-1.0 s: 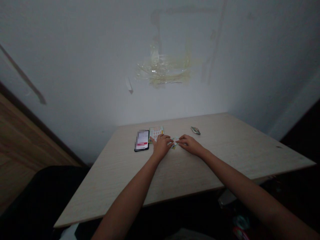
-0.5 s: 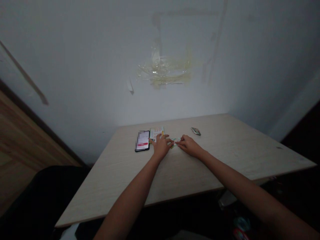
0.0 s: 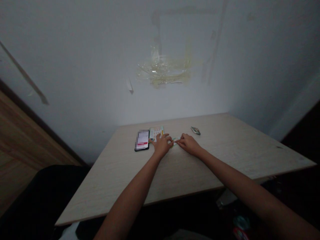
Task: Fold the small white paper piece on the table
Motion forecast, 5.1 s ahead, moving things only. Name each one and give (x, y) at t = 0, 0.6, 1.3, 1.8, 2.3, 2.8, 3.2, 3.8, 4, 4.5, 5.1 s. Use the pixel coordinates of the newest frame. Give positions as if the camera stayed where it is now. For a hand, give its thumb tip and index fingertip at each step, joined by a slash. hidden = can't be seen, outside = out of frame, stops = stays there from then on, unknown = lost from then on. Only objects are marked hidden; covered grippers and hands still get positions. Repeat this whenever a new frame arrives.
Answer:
right hand: (177, 143)/(176, 142) (180, 141)/(179, 140) (183, 140)/(181, 139) (181, 141)/(179, 140) (178, 143)/(175, 142) (179, 143)/(176, 141) (181, 140)/(180, 140) stops

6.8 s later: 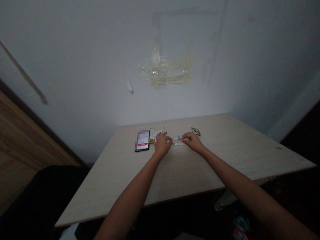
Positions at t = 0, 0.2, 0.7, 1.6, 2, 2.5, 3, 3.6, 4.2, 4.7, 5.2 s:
left hand: (172, 142)/(172, 141) (171, 139)/(172, 139) (174, 141)/(176, 140) (178, 146)/(177, 143) stops

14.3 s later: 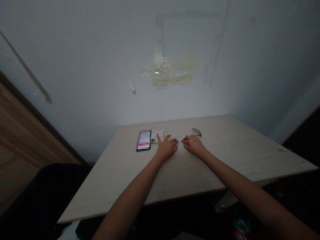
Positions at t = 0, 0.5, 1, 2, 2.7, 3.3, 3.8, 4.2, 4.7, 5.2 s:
left hand: (177, 145)/(180, 142) (177, 145)/(180, 141) (175, 143)/(178, 140) (179, 145)/(180, 141) (178, 145)/(179, 140) (176, 144)/(177, 139) (177, 144)/(179, 141) (175, 141)/(175, 142) (174, 141)/(173, 141) (176, 144)/(171, 139)

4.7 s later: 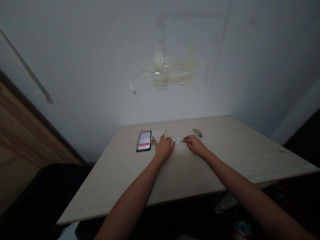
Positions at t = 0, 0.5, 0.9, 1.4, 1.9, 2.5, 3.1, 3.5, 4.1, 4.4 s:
left hand: (174, 142)/(174, 141) (177, 145)/(172, 140) (176, 145)/(172, 139) (177, 148)/(177, 140) (175, 145)/(174, 138) stops

